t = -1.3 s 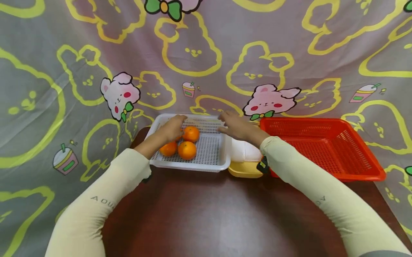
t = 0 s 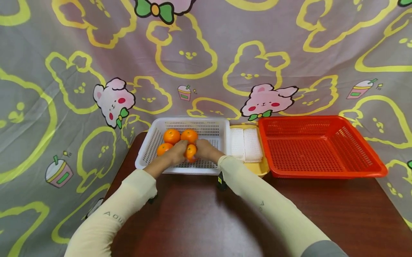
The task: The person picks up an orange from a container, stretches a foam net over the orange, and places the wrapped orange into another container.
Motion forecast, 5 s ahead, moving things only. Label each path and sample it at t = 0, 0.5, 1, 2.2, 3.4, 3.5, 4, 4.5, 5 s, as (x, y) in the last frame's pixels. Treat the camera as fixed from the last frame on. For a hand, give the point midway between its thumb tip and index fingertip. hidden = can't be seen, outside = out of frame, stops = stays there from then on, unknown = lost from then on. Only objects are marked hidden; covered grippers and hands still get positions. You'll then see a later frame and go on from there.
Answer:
orange: (190, 152) (196, 145) (213, 141) (247, 191) (250, 202) stops
left hand: (189, 152) (195, 144) (214, 141) (247, 191) (249, 201) stops
right hand: (192, 153) (198, 144) (217, 140) (252, 192) (254, 202) (254, 203) (253, 202) (246, 167) (240, 141)

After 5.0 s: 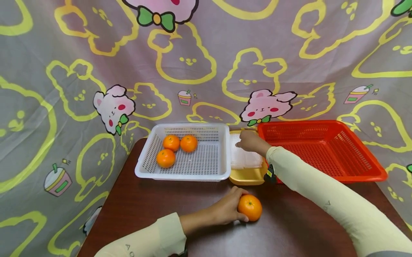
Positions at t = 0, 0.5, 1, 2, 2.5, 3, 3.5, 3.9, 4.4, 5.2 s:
white foam net: (238, 153) (237, 153) (235, 147) (246, 146) (250, 167) (250, 180) (245, 179) (244, 181) (245, 178) (248, 176)
left hand: (249, 207) (249, 207) (249, 207) (244, 177) (242, 173) (244, 180) (245, 176) (248, 176) (245, 172) (243, 171)
right hand: (239, 145) (237, 143) (237, 145) (250, 144) (252, 163) (255, 185) (252, 185) (249, 182) (248, 179) (248, 175)

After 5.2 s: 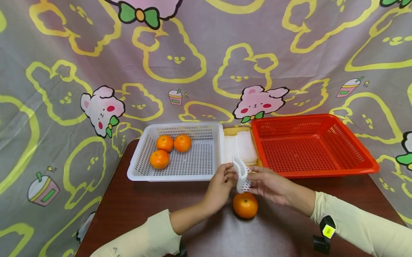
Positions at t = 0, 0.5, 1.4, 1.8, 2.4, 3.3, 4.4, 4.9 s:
orange: (245, 205) (245, 205) (245, 205) (245, 205) (245, 205) (246, 203) (247, 199) (246, 195)
white foam net: (241, 176) (243, 177) (247, 171) (247, 176) (247, 199) (246, 203) (247, 200) (246, 196)
left hand: (237, 171) (239, 175) (233, 168) (227, 164) (233, 188) (230, 192) (234, 190) (235, 186)
right hand: (243, 174) (244, 176) (257, 165) (258, 167) (256, 186) (255, 194) (253, 186) (253, 184)

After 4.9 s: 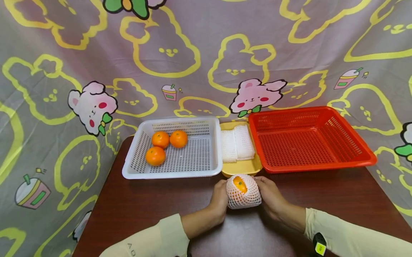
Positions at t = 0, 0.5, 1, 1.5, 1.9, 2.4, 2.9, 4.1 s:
orange: (243, 191) (236, 186) (244, 182) (251, 174) (249, 176) (265, 144) (271, 124) (269, 133)
white foam net: (243, 193) (236, 187) (243, 185) (250, 178) (249, 179) (264, 144) (268, 124) (266, 134)
left hand: (233, 183) (229, 179) (233, 177) (237, 170) (242, 175) (253, 167) (277, 171) (273, 169)
right hand: (251, 180) (250, 184) (244, 183) (253, 175) (252, 175) (263, 147) (270, 123) (265, 132)

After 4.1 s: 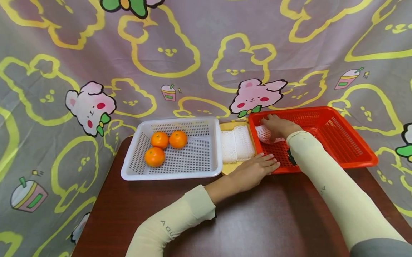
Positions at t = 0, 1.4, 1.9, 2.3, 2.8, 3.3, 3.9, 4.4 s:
orange: (178, 140) (178, 140) (178, 139) (181, 138) (184, 137) (200, 136) (239, 166) (244, 190)
left hand: (273, 170) (178, 131) (177, 135) (179, 139) (183, 138) (199, 137) (237, 167) (242, 191)
right hand: (265, 132) (211, 129) (183, 134) (184, 137) (186, 137) (202, 136) (242, 167) (246, 191)

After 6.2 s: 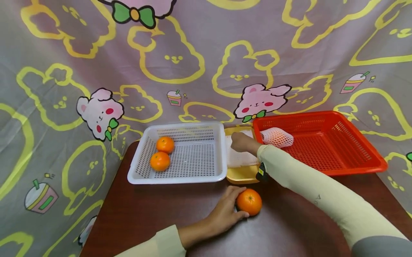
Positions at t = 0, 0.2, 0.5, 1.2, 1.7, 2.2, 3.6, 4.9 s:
white foam net: (234, 156) (234, 156) (234, 154) (234, 155) (232, 153) (231, 151) (248, 172) (252, 182)
left hand: (247, 202) (248, 201) (248, 201) (248, 201) (248, 201) (248, 201) (242, 174) (247, 180)

